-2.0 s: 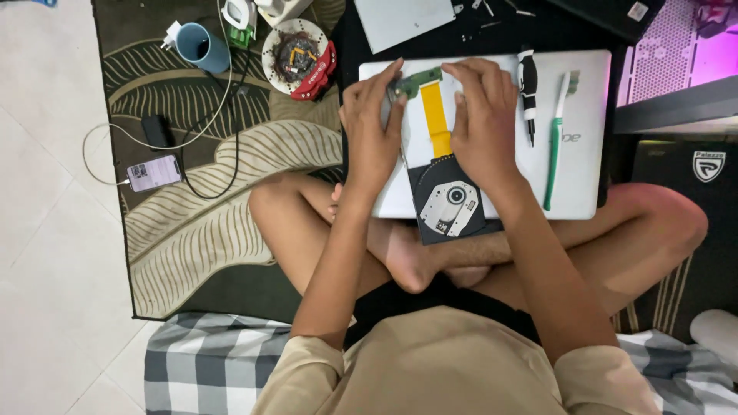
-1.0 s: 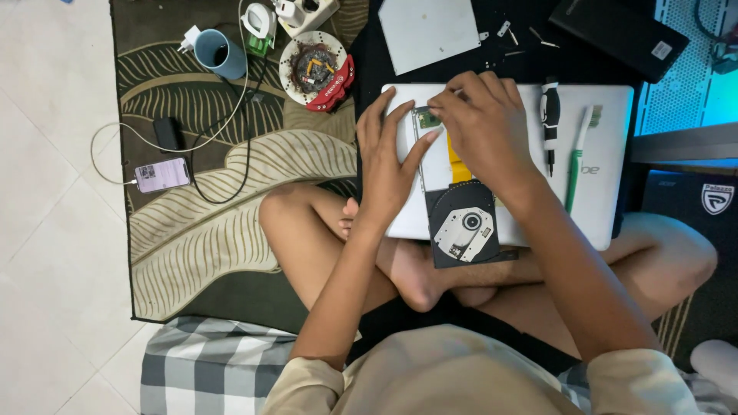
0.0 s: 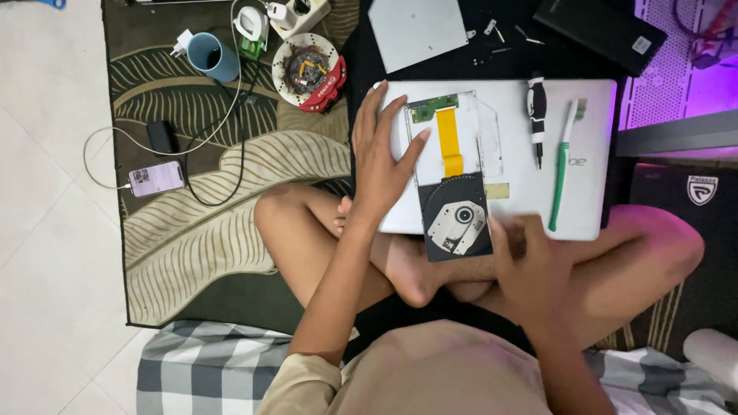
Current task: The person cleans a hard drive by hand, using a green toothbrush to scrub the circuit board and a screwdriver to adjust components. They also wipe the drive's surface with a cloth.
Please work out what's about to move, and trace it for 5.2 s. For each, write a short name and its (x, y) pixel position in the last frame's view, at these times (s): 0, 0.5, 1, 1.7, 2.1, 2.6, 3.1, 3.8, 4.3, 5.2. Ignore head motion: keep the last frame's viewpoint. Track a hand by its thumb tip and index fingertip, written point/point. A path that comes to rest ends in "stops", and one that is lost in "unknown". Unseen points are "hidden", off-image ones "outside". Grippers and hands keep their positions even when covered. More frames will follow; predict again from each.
opened optical drive with yellow ribbon cable: (453, 176) (457, 191) (461, 205) (461, 199) stops
left hand: (426, 132)/(406, 97) (431, 141)/(412, 108) (439, 156)/(424, 127) (441, 153)/(424, 121) (432, 143)/(424, 119) (432, 136)/(421, 120) (431, 138)/(426, 120) (431, 137)/(424, 115) (429, 134)/(422, 119) (427, 141)/(424, 116)
right hand: (488, 230)/(505, 231) (495, 269)/(513, 262) (497, 283)/(526, 282) (485, 162)/(470, 134) (487, 163)/(473, 131) (483, 156)/(478, 125) (479, 148)/(477, 130) (480, 148)/(472, 131) stops

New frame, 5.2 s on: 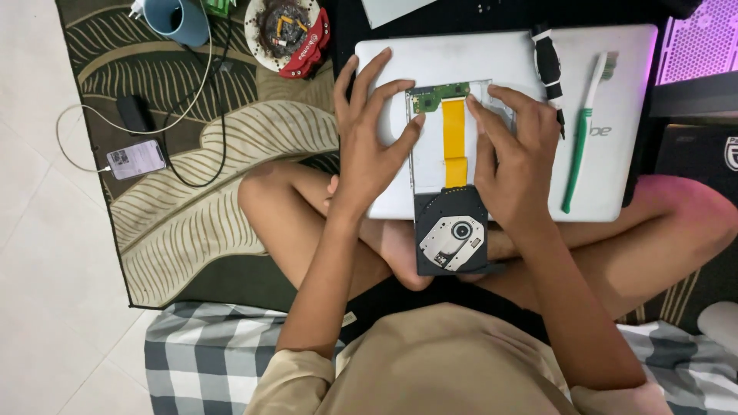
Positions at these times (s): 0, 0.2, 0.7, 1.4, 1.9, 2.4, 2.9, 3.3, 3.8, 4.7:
black and white screwdriver: (550, 76) (550, 76) (550, 76) (550, 76) (550, 76) (551, 66) (547, 58) outside outside (622, 140)
left hand: (417, 115)/(412, 86) (418, 114)/(412, 85) (419, 115)/(411, 85) (417, 116)/(409, 87) (417, 115)/(411, 86) (416, 115)/(411, 86) (421, 115)/(410, 81) (404, 101)/(409, 81) (398, 101)/(405, 82) (502, 171)/(507, 133)
right hand: (487, 120)/(471, 97) (487, 121)/(470, 100) (433, 92)/(427, 76) (432, 82)/(427, 88) (429, 79)/(430, 90) (536, 60)/(550, 30) (551, 74)/(587, 2) (509, 16)/outside outside (611, 154)/(732, 119)

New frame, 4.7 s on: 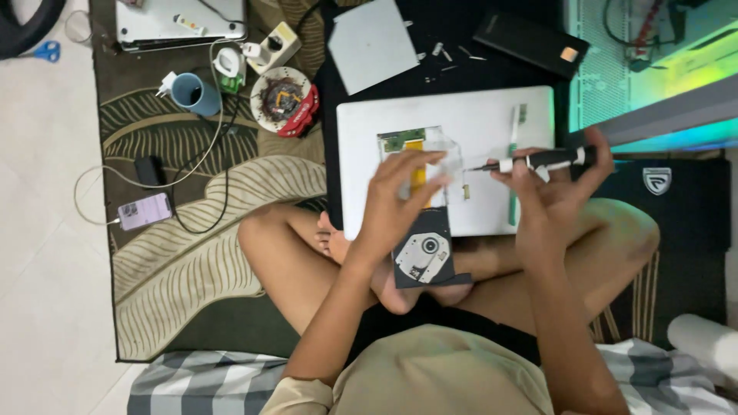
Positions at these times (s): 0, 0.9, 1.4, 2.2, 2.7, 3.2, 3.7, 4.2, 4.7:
black and white screwdriver: (535, 161) (605, 220) (608, 221) (540, 285) (517, 280) (502, 181) (445, 118) stops
left hand: (445, 182)/(445, 155) (493, 151)/(491, 148) (489, 169)/(489, 155) (454, 255)/(461, 251) (445, 250)/(456, 248) (409, 209)/(414, 185) (400, 157)/(390, 126) (396, 152)/(393, 133) (396, 152)/(393, 134)
right hand: (518, 165)/(588, 135) (594, 219)/(666, 203) (592, 223)/(683, 214) (511, 262)/(617, 309) (576, 293)/(489, 275) (479, 186)/(560, 172) (437, 132)/(468, 94) (429, 135)/(454, 102) (430, 131)/(456, 97)

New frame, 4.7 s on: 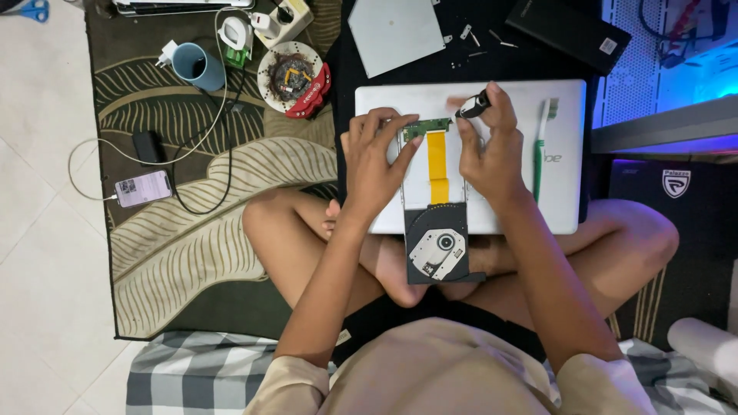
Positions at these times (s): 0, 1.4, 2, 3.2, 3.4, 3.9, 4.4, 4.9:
black and white screwdriver: (472, 107) (468, 107) (467, 107) (465, 107) (461, 105) (589, 137) (565, 132) (500, 134)
left hand: (419, 139)/(417, 120) (421, 140)/(410, 109) (420, 136)/(411, 108) (420, 137)/(410, 110) (419, 137)/(410, 112) (418, 135)/(413, 116) (419, 137)/(418, 117) (444, 164)/(443, 150)
right hand: (457, 118)/(493, 82) (453, 122)/(485, 87) (458, 121)/(481, 91) (456, 116)/(477, 93) (454, 117)/(476, 88) (562, 137)/(638, 116) (539, 134)/(631, 109) (490, 139)/(540, 102)

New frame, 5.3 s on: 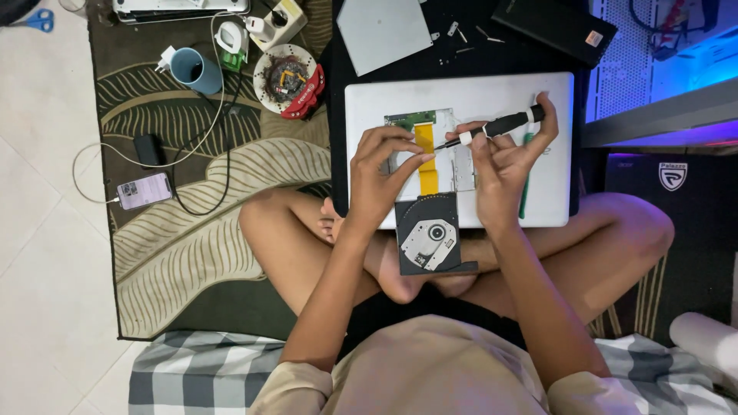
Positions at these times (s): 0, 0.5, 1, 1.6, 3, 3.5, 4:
black and white screwdriver: (494, 128) (486, 131) (485, 132) (460, 119) (393, 123) stops
left hand: (430, 156)/(422, 148) (432, 158)/(424, 151) (430, 158)/(424, 152) (391, 118)/(391, 107) (388, 119)/(389, 111) stops
right hand: (482, 134)/(541, 99) (471, 139)/(533, 101) (464, 142)/(526, 103) (444, 133)/(497, 88) (394, 136)/(388, 104) (387, 134)/(384, 95) (381, 135)/(374, 95)

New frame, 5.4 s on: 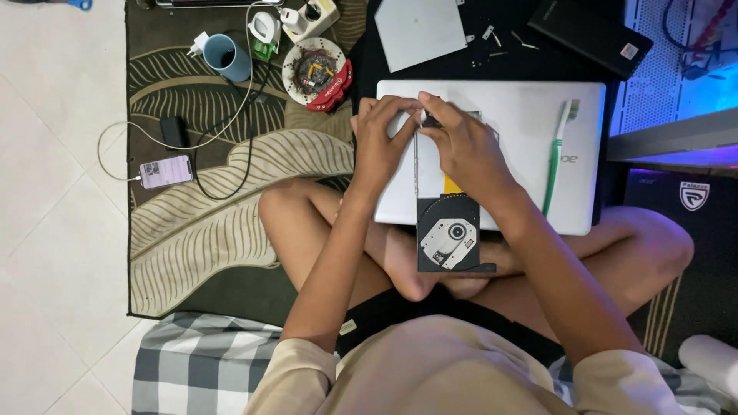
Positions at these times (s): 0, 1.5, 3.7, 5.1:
opened optical drive with yellow ribbon cable: (452, 190) (453, 190) (461, 201) (416, 225)
black and white screwdriver: (429, 119) (429, 116) (525, 158) (525, 158)
green and white toothbrush: (556, 157) (556, 157) (596, 166) (452, 209)
left hand: (421, 114)/(423, 106) (421, 115)/(422, 107) (436, 290)/(427, 295) (374, 259)/(369, 246)
right hand: (423, 130)/(424, 97) (426, 128)/(427, 97) (587, 190)/(594, 194) (483, 220)/(463, 211)

